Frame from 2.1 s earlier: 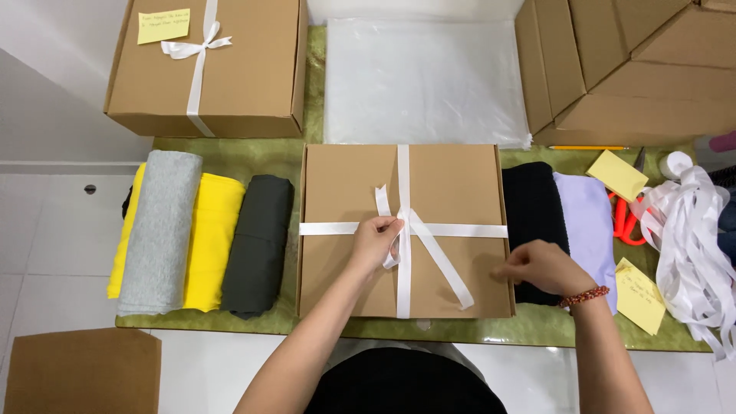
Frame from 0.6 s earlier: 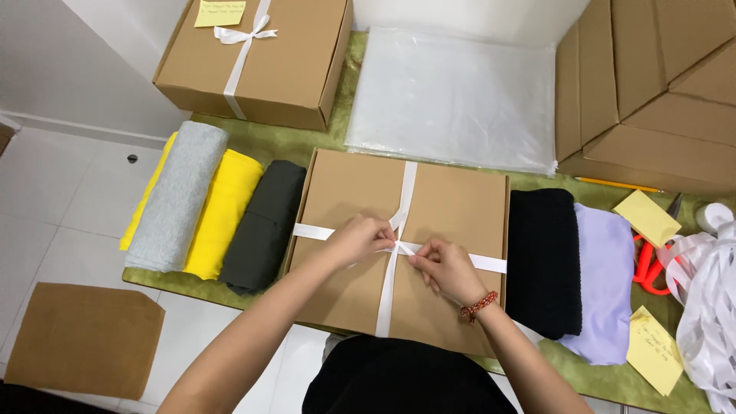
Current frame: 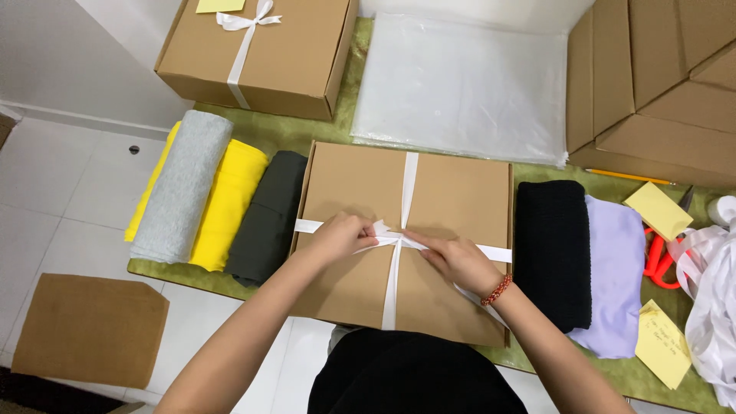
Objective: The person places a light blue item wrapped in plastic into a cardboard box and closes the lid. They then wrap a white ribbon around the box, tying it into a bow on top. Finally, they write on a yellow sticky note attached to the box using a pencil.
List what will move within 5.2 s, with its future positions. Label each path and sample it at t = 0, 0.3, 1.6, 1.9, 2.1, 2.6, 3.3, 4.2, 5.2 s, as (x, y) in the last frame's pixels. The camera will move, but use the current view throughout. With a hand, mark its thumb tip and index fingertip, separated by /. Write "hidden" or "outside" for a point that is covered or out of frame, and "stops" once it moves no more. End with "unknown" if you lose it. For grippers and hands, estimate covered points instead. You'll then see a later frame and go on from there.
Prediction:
left hand: (374, 244)/(370, 242) (369, 244)/(364, 241) (378, 240)/(376, 243) (388, 250)/(378, 260) (386, 245)/(379, 252) (380, 246)/(369, 254) (379, 225)/(376, 239) (375, 223)/(380, 238) (370, 226)/(364, 243)
right hand: (424, 253)/(405, 235) (424, 254)/(400, 240) (415, 251)/(391, 243) (416, 250)/(392, 244) (417, 252)/(394, 243) (425, 257)/(427, 245) (422, 261)/(427, 258) (430, 230)/(434, 255) (399, 238)/(390, 244)

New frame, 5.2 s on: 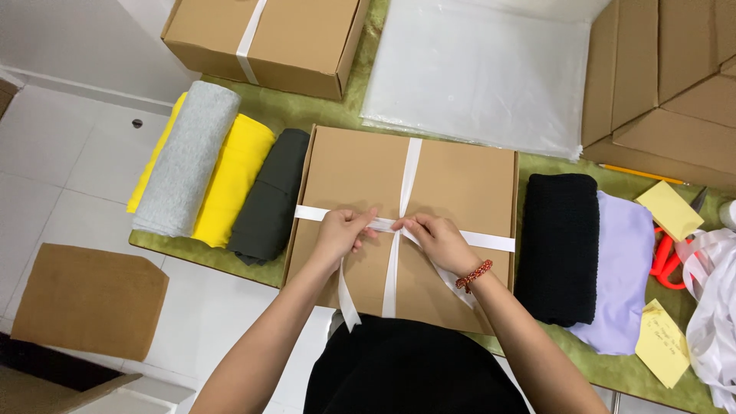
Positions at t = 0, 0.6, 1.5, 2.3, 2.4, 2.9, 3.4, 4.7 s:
white ribbon: (396, 225) (399, 228) (409, 227) (405, 225) (403, 226) (405, 227) stops
left hand: (377, 211)/(370, 228) (393, 193)/(398, 214) (406, 224)/(416, 212) (401, 229)/(416, 215) (408, 239)/(418, 215) (406, 221)/(413, 213) (403, 235)/(413, 236) (397, 236)/(411, 234)
right hand: (406, 224)/(397, 230) (408, 225)/(406, 239) (416, 229)/(408, 224) (404, 234)/(414, 217) (406, 233)/(414, 216) (410, 235)/(414, 215) (414, 238)/(408, 220) (415, 236)/(407, 228)

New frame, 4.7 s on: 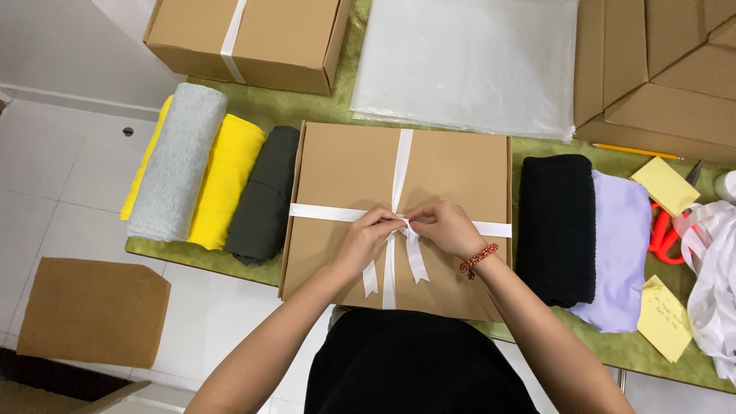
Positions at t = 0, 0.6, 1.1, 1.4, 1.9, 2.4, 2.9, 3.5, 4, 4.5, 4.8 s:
left hand: (392, 229)/(407, 226) (394, 229)/(405, 224) (394, 230)/(404, 224) (392, 222)/(395, 218) (387, 223)/(391, 221) (393, 240)/(389, 239) (371, 237)/(378, 232) (378, 221)/(374, 222) (384, 254)/(378, 253) (380, 229)/(389, 219) (366, 221)/(377, 222)
right hand: (411, 227)/(403, 219) (412, 229)/(406, 221) (409, 226)/(409, 224) (412, 230)/(412, 226) (413, 228)/(413, 225) (414, 230)/(413, 226) (413, 229)/(412, 229) (413, 229)/(412, 230) (413, 228)/(413, 230) (413, 231)/(413, 229) (417, 225)/(417, 224)

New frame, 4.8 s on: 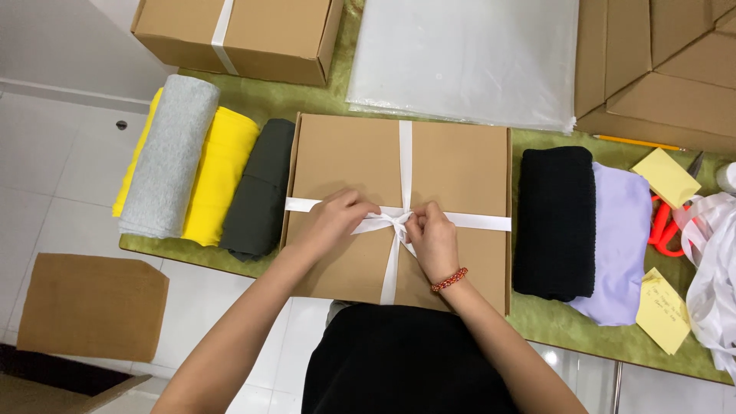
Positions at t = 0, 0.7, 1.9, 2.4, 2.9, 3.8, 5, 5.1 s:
left hand: (361, 215)/(372, 216) (361, 221)/(397, 220) (406, 220)/(404, 217) (405, 220)/(407, 217) (406, 220)/(406, 218) (393, 219)/(380, 191) (364, 214)/(365, 209) (362, 214)/(362, 210)
right hand: (412, 219)/(413, 217) (435, 219)/(433, 215) (424, 216)/(428, 220) (431, 252)/(434, 260) (451, 290)/(457, 294) (422, 214)/(427, 189) (436, 223)/(436, 226) (436, 222)/(436, 225)

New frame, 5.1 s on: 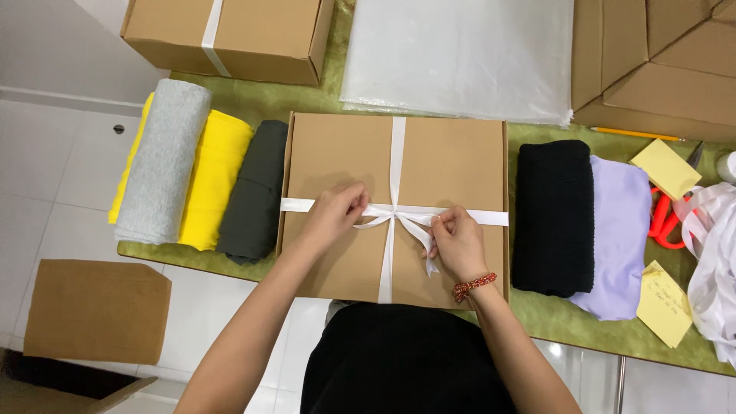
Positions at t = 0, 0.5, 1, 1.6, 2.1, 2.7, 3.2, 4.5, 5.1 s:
yellow sticky note pad: (666, 169) (666, 169) (666, 169) (666, 169) (658, 167) (584, 148) (490, 159) (476, 163) (462, 168)
yellow pencil: (638, 133) (638, 133) (638, 133) (638, 133) (638, 133) (638, 133) (638, 133) (578, 167) (513, 191)
left hand: (359, 213)/(359, 210) (357, 186)/(355, 179) (377, 178)/(379, 167) (496, 192)/(495, 198) (510, 177)/(513, 187) (557, 157)/(537, 129) (482, 140)/(475, 138) (470, 184)/(457, 141) (460, 203)/(451, 173)
right hand: (434, 220)/(434, 223) (428, 248)/(435, 226) (479, 242)/(486, 233) (649, 223)/(641, 219) (651, 176)/(640, 165) (585, 169)/(576, 181) (628, 129)/(611, 131) (535, 128)/(530, 125) (470, 153)/(472, 149)

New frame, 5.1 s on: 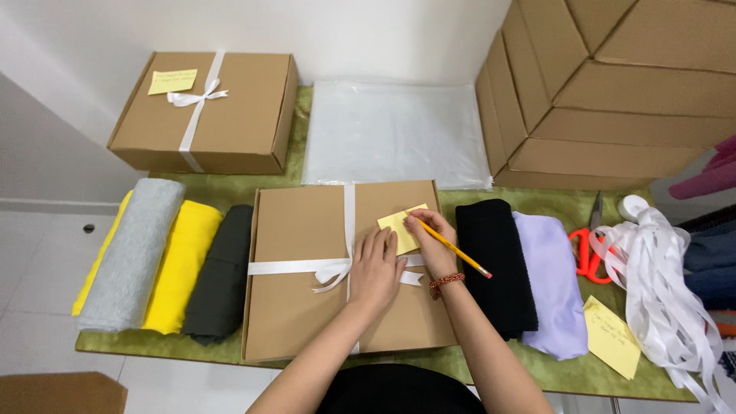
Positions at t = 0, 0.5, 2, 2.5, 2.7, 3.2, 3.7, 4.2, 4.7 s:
yellow pencil: (450, 245) (434, 206) (429, 204) (431, 204) (432, 203) (433, 204) (435, 205) (446, 203) (442, 202)
right hand: (408, 217)/(410, 213) (381, 202)/(391, 213) (398, 210)/(400, 220) (400, 210)/(401, 220) (401, 207)/(401, 219) (402, 208)/(403, 219) (406, 208)/(406, 220) (395, 201)/(402, 204) (407, 205)/(410, 219)

